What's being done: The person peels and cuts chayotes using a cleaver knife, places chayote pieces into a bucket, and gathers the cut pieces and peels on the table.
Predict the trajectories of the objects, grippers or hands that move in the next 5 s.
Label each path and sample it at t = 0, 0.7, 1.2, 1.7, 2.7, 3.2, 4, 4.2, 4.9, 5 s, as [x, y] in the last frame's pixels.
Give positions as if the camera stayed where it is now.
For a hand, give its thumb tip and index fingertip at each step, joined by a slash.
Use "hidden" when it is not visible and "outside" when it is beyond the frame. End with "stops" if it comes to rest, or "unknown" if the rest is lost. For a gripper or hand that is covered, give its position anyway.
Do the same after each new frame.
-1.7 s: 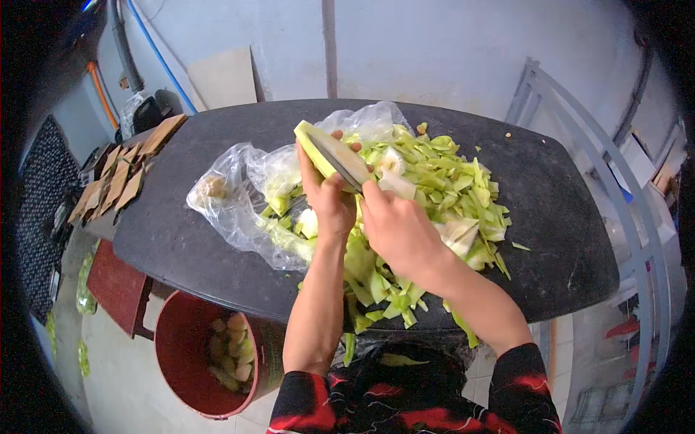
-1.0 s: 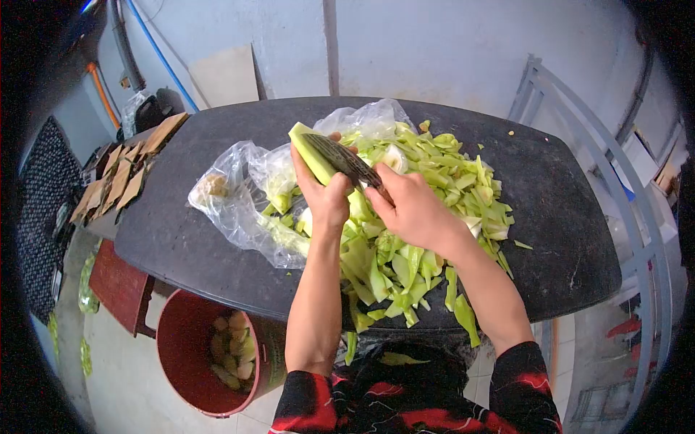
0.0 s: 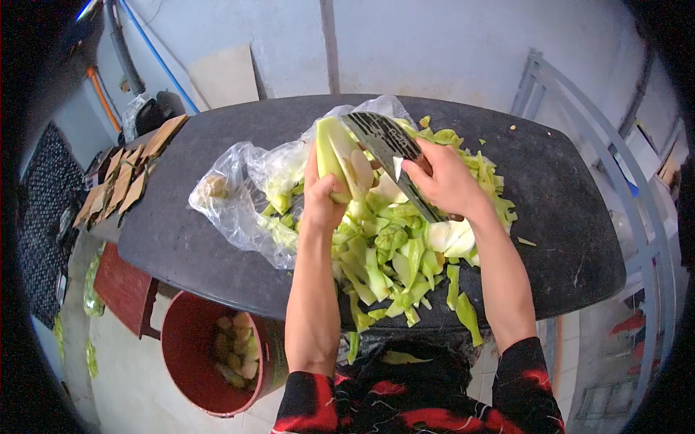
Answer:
cleaver with wooden handle: [393, 154] [413, 175] [414, 179] [411, 182] [409, 189] [412, 187] [414, 181] stops
peeled chayote half: [340, 158] [342, 161] [345, 161] [341, 161] [344, 164] [360, 169] [375, 178] [377, 177] [375, 168] [374, 167]
left hand: [339, 182]/[342, 131] [329, 186]/[342, 141] [337, 184]/[343, 144] [329, 183]/[340, 139] [332, 189]/[343, 151] [348, 191]/[362, 155] [363, 190]/[374, 162] [374, 188]/[375, 149] [395, 172]/[360, 131] [398, 168]/[361, 132]
right hand: [404, 165]/[413, 162] [427, 180]/[432, 188] [426, 188]/[430, 194] [426, 191]/[430, 195] [419, 191]/[425, 199] [416, 191]/[426, 202] [418, 182]/[425, 192] [418, 181]/[425, 192] [419, 176]/[424, 183] [418, 175]/[422, 182]

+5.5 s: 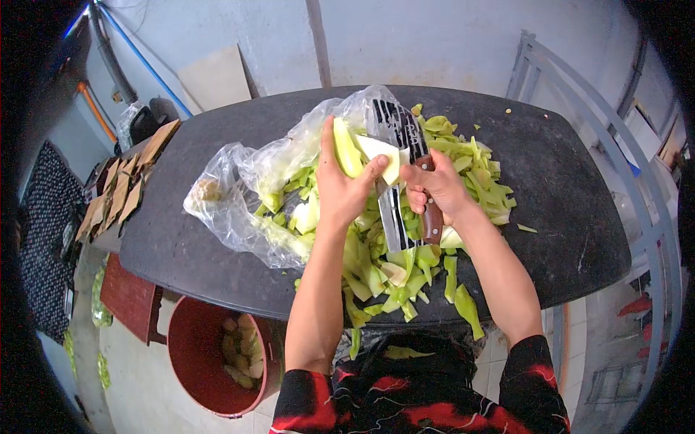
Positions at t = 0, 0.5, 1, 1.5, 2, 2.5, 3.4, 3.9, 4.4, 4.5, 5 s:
cleaver with wooden handle: [404, 163] [407, 159] [435, 137] [439, 133] [433, 141] [420, 139] [431, 140] stops
peeled chayote half: [350, 150] [345, 147] [326, 156] [324, 158] [167, 299] hidden hidden hidden hidden hidden hidden
clear plastic bag: [258, 187] [258, 187] [258, 187] [258, 187] [258, 187] [258, 187] [271, 175] [256, 182] [258, 172] [260, 172] [268, 169]
left hand: [384, 156]/[329, 121] [377, 155]/[333, 116] [284, 145]/[325, 126] [286, 149]/[321, 127] [151, 298]/[152, 280] [256, 354]/[260, 357] [234, 178]/[236, 166] [187, 208]/[188, 204] [213, 191]/[215, 180] [213, 192]/[215, 179] [211, 202]/[215, 180]
right hand: [398, 165]/[407, 168] [398, 176]/[417, 178] [422, 144]/[433, 142] [440, 141]/[446, 149] [435, 153]/[442, 158] [416, 165]/[427, 159] [435, 165]/[443, 165] stops

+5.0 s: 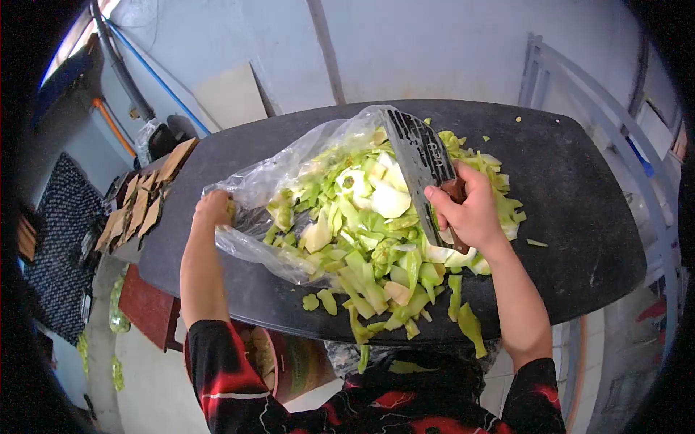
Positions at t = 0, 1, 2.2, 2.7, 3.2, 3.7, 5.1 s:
cleaver with wooden handle: [421, 163] [413, 169] [413, 171] [419, 167] [352, 200] hidden [470, 169]
whole green chayote with brown patches: [227, 208] [218, 222] [250, 210] stops
left hand: [226, 221]/[230, 199] [234, 235]/[209, 208] [237, 233]/[218, 209] [225, 233]/[208, 215] [276, 283]/[265, 260] [271, 288]/[249, 260] [281, 276]/[259, 250]
right hand: [429, 191]/[435, 187] [419, 196]/[428, 194] [419, 198]/[426, 195] [425, 195]/[435, 194] [381, 227]/[382, 214] [475, 162]/[479, 148] [575, 196]/[581, 188]

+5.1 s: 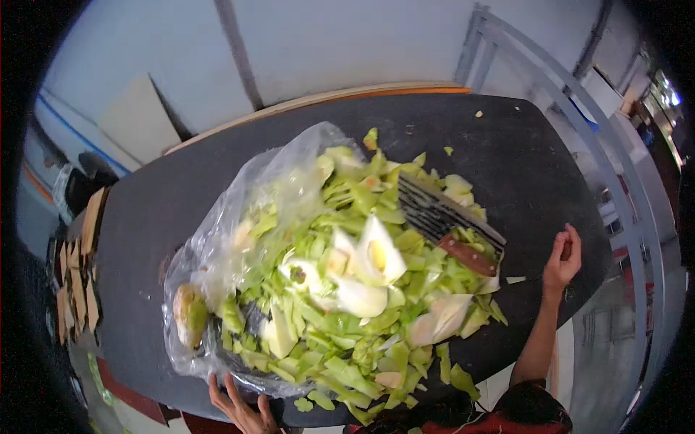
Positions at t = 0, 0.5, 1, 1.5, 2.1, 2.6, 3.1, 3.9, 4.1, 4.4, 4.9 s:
whole green chayote with brown patches: [190, 315] [190, 315] [190, 315] [190, 315] [190, 315] [190, 315] [190, 315] [219, 316] [232, 313] [229, 310] [215, 313]
clear plastic bag: [233, 250] [233, 250] [233, 250] [233, 250] [233, 250] [233, 250] [233, 250] [242, 250] [245, 252] [231, 258] [223, 269]
pile of green peels and cut pieces: [353, 288] [353, 288] [353, 288] [353, 288] [353, 288] [353, 288] [355, 289] [375, 253] [376, 248] [367, 247] [367, 256]
left hand: [264, 394]/[227, 374] [261, 393]/[225, 375] [255, 398]/[222, 376] [254, 406]/[220, 376] unknown
right hand: [561, 236]/[567, 224] [552, 234]/[555, 228] [547, 273]/[553, 262] [478, 361]/[503, 342] [462, 363]/[501, 343] [422, 377]/[481, 352] [324, 399]/[394, 375] [354, 334]/[399, 304] [353, 325]/[402, 300] [356, 330]/[400, 300] [381, 369]/[399, 350]

